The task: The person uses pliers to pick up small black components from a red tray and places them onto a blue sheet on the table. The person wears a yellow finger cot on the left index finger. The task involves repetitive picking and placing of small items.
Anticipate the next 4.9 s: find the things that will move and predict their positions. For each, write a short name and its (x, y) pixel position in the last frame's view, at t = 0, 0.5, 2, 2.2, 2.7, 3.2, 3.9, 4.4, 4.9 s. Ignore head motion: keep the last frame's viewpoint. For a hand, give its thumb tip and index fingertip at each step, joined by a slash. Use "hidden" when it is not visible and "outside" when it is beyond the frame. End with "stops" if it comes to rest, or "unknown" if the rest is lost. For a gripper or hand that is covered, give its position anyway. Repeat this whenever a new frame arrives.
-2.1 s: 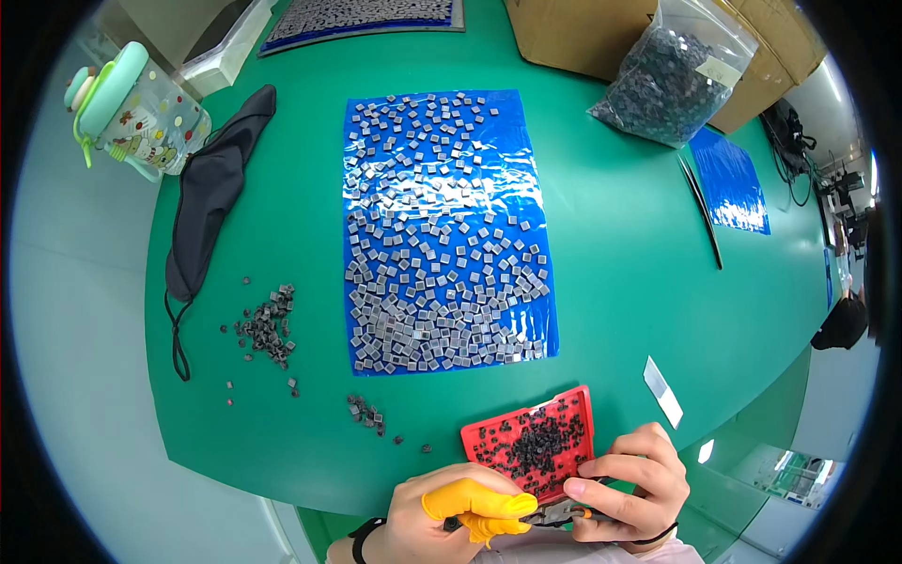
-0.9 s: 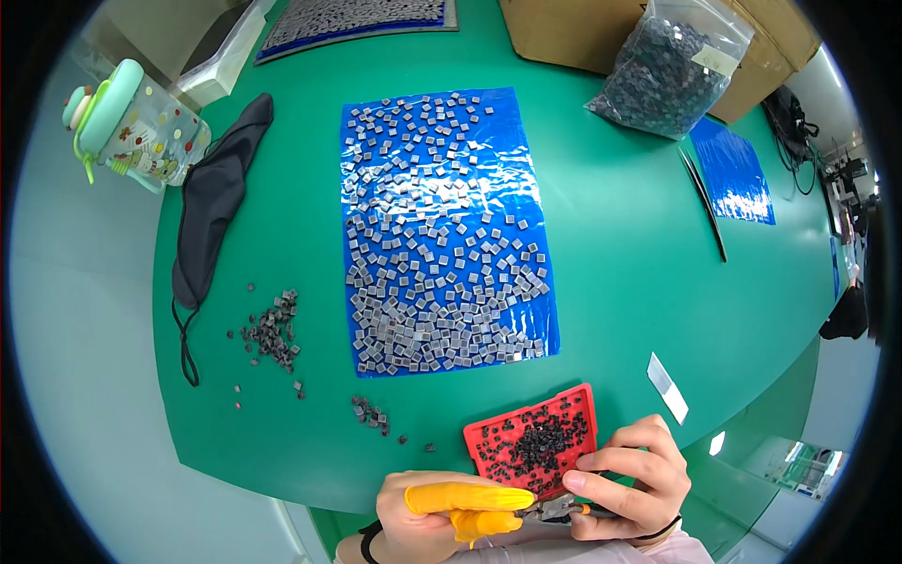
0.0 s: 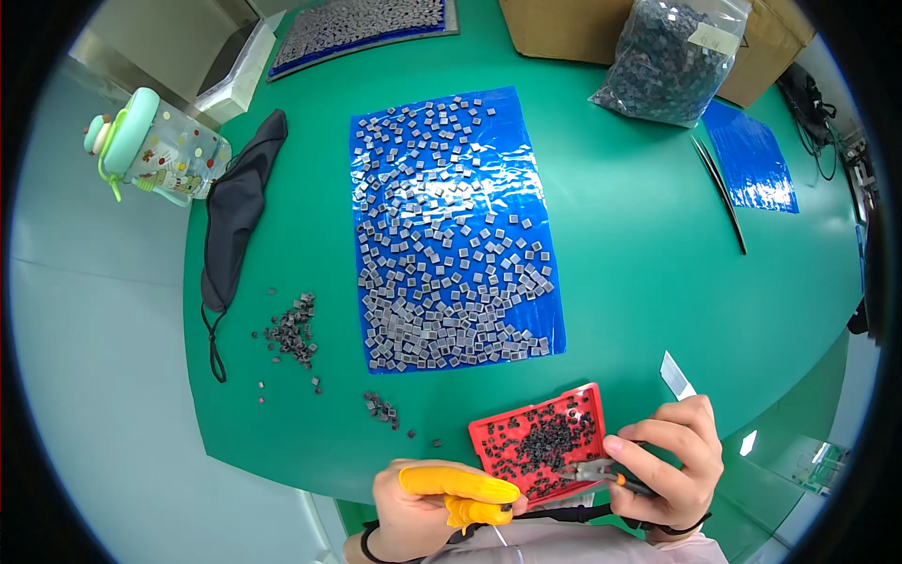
pliers with orange and black handles: (607, 474) (591, 463) (588, 470) (588, 470) (591, 465) (694, 427) (569, 171) (601, 207) (619, 268)
blue sheet covered with gray square components: (452, 228) (452, 228) (452, 228) (452, 228) (452, 228) (452, 228) (449, 226) (471, 228) (485, 243)
left hand: (496, 495)/(493, 482) (442, 410)/(474, 376) (470, 371)/(506, 306) (477, 357)/(511, 312) (452, 396)/(490, 328) (357, 449)/(346, 425) (405, 444)/(383, 430) (403, 446)/(382, 434) (392, 449)/(373, 444)
right hand: (612, 481)/(610, 444) (602, 470)/(598, 438) (602, 477)/(595, 446) (602, 476)/(594, 446) (602, 475)/(597, 443) (690, 438)/(693, 395) (607, 196)/(544, 143) (636, 231)/(574, 173) (645, 301)/(608, 225)

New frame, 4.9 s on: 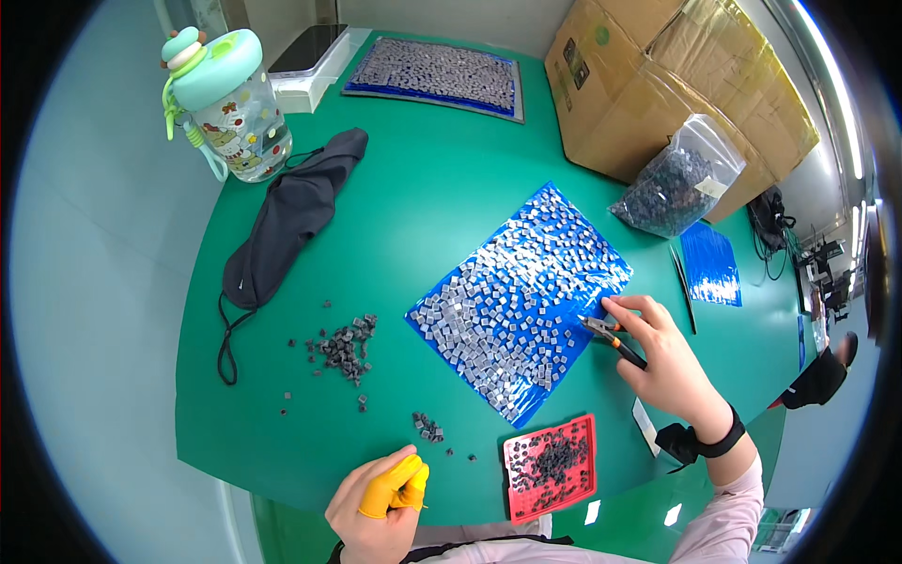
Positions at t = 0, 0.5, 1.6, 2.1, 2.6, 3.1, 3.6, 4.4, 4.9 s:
pliers with orange and black handles: (612, 336) (627, 376) (554, 510) (556, 505) (558, 508) (553, 509) (566, 509) (599, 489) (603, 476)
blue sheet covered with gray square components: (521, 303) (541, 315) (541, 326) stops
left hand: (424, 469)/(414, 462) (408, 469)/(405, 454) (502, 513)/(492, 476) (501, 505)/(486, 474) (516, 510)/(507, 492) (505, 517)/(501, 498) (525, 512)/(518, 489) (448, 485)/(441, 481) (266, 434)/(255, 419)
right hand: (627, 361)/(610, 304) (643, 400)/(628, 346) (551, 509)/(565, 477) (557, 501)/(570, 471) (558, 502)/(570, 473) (552, 503)/(563, 475) (571, 496)/(578, 470) (600, 494)/(608, 460) (613, 481)/(613, 451)

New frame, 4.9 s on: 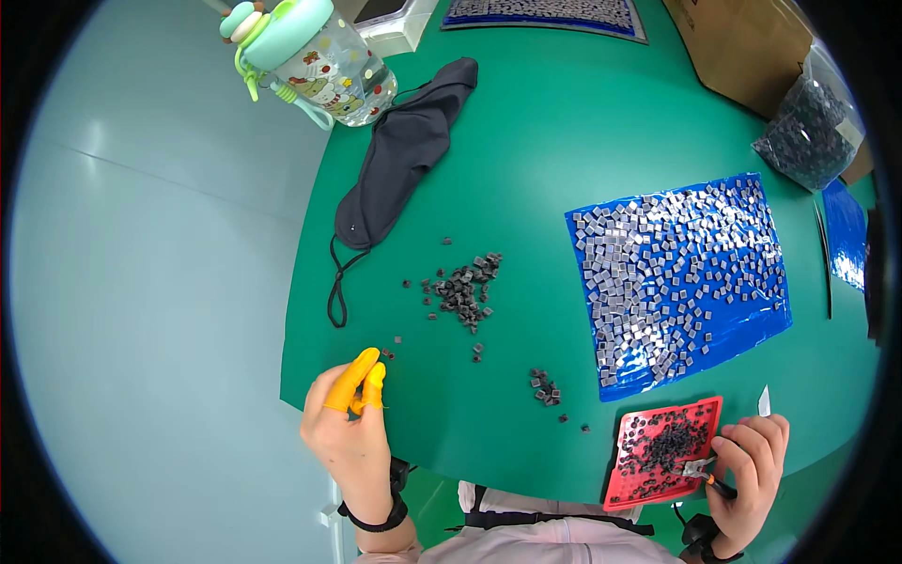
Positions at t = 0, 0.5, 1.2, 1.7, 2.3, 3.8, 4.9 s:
pliers with orange and black handles: (706, 472) (708, 477) (671, 509) (658, 502) (665, 500) (659, 513) (650, 518)
left hand: (373, 377)/(364, 361) (463, 379)/(452, 360) (564, 483)/(552, 458) (585, 500)/(590, 473) (622, 502)/(632, 481) (620, 513)/(618, 492) (584, 513)/(602, 495)
right hand: (713, 480)/(725, 445) (710, 485)/(727, 446) (674, 497)/(691, 466) (658, 500)/(679, 462) (663, 495)/(687, 461) (667, 498)/(678, 469) (655, 503)/(663, 473)

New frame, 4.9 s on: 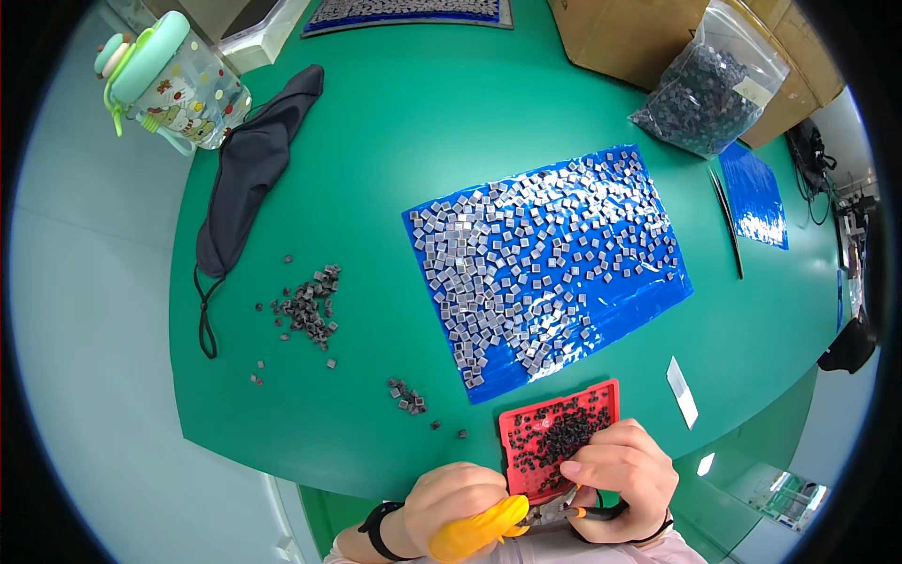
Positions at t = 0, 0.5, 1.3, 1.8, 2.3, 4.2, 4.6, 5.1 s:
pliers with orange and black handles: (569, 509) (569, 510) (581, 489) (600, 486) (602, 485) (600, 454) (603, 451) (608, 446)
left hand: (499, 512)/(508, 493) (505, 515)/(504, 506) (512, 491)/(502, 474) (529, 505)/(536, 475) (525, 497)/(530, 471) (428, 439)/(440, 404) (437, 416)/(436, 394) (364, 416)/(349, 397)
right hand: (574, 491)/(566, 466) (561, 496)/(577, 470) (586, 478)/(594, 446) (585, 475)/(614, 444) (601, 467)/(620, 446) (611, 447)/(608, 421) (611, 443)/(612, 418) (617, 446)/(619, 416)

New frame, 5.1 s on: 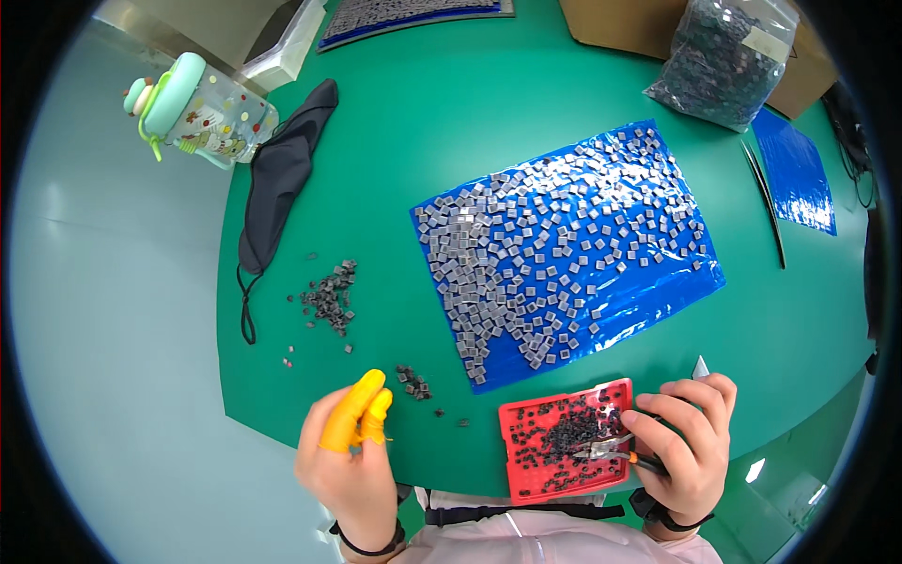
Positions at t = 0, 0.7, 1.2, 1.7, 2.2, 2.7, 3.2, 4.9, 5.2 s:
pliers with orange and black handles: (620, 451) (609, 452) (581, 490) (569, 487) (575, 496) (562, 506) (579, 499) (647, 446) (643, 445)
left hand: (378, 400)/(364, 381) (396, 415)/(391, 394) (505, 485)/(506, 460) (509, 491)/(505, 463) (505, 491)/(506, 466) (497, 495)/(503, 490) (507, 501)/(501, 471) (419, 418)/(402, 398) (406, 420)/(400, 402)
right hand: (634, 451)/(631, 419) (627, 463)/(620, 418) (591, 486)/(584, 450) (588, 478)/(576, 446) (582, 488)/(582, 457) (560, 497)/(568, 469) (587, 492)/(583, 463) (662, 454)/(660, 415) (654, 457)/(655, 414)

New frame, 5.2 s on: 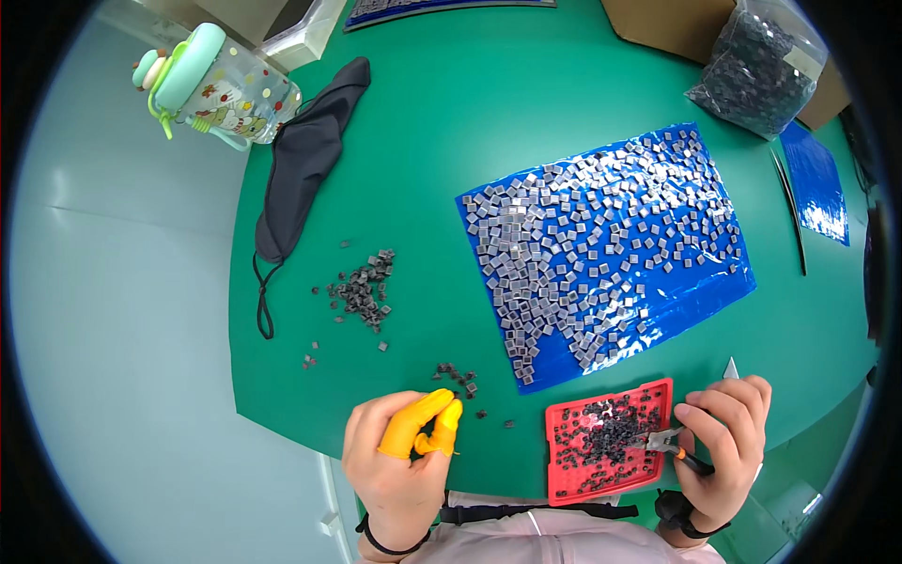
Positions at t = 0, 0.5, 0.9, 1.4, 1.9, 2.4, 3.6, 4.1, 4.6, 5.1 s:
pliers with orange and black handles: (675, 444) (644, 470) (606, 490) (611, 476) (611, 480) (614, 493) (609, 500) (610, 498) (617, 497) (604, 509)
left hand: (439, 419)/(435, 402) (461, 446)/(450, 430) (518, 482)/(512, 442) (512, 474)/(506, 428) (530, 478)/(512, 426) (543, 497)/(562, 468) (541, 494)/(538, 474) (536, 503)/(542, 482) (545, 494)/(547, 479) (540, 509)/(548, 488)
right hand: (682, 456)/(690, 413) (650, 476)/(658, 434) (619, 485)/(615, 451) (624, 476)/(620, 438) (624, 476)/(622, 442) (612, 488)/(620, 458) (612, 491)/(616, 463) (612, 491)/(618, 458) (616, 489)/(631, 458) (600, 500)/(613, 472)

